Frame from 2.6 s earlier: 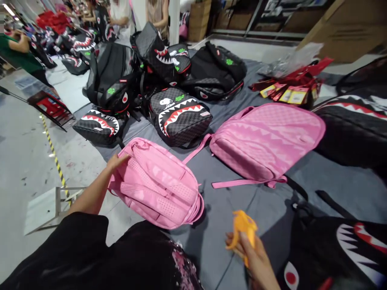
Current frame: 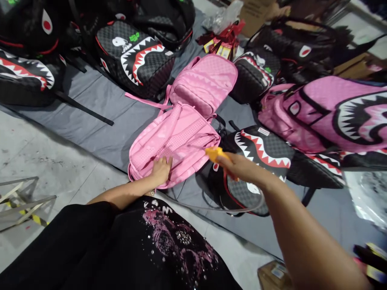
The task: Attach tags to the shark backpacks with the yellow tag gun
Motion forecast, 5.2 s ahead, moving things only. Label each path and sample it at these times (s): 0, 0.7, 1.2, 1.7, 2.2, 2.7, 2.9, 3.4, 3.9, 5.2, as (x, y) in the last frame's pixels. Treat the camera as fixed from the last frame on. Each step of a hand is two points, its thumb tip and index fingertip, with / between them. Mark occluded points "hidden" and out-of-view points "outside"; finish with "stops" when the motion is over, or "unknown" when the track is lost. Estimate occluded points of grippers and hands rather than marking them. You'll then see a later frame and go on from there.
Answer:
yellow tag gun: (216, 155) (226, 164) (186, 205) (184, 201) (180, 192) (185, 194) (187, 199) (160, 213) (166, 215) (179, 225)
all-pink shark backpack: (172, 147) (177, 146) (180, 147) (184, 148) (184, 147) (188, 146) (188, 146) (186, 145) (182, 148) (167, 142)
right hand: (220, 155)/(223, 164) (225, 169)/(225, 175) (186, 212)/(186, 209) (177, 205)/(181, 205) (176, 197)/(181, 199) (181, 200)/(186, 201) (183, 205)/(185, 206) (158, 222)/(159, 220) (164, 218)/(163, 219) (177, 233)/(169, 234)

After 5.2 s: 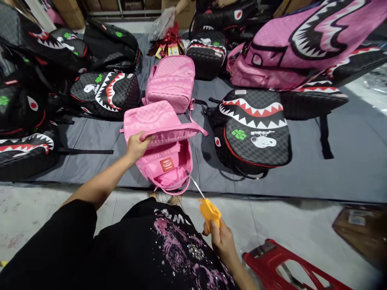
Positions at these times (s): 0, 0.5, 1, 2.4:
yellow tag gun: (210, 213) (189, 194) (174, 181) (191, 175)
all-pink shark backpack: (160, 145) (185, 155) (175, 144) (182, 145)
left hand: (152, 140)/(150, 145) (200, 176)/(201, 181) (179, 143)/(171, 149) (178, 130)/(168, 139)

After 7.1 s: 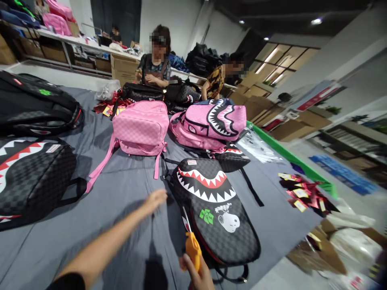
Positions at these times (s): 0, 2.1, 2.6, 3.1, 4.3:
yellow tag gun: (193, 251) hidden hidden hidden outside
pink backpack with black-outlined shark mouth: (216, 120) (238, 123) (250, 126) (247, 130) (247, 130)
right hand: (180, 251)/(180, 247) (249, 131)/(250, 132) (253, 130)/(255, 133) (230, 133)/(229, 128) outside

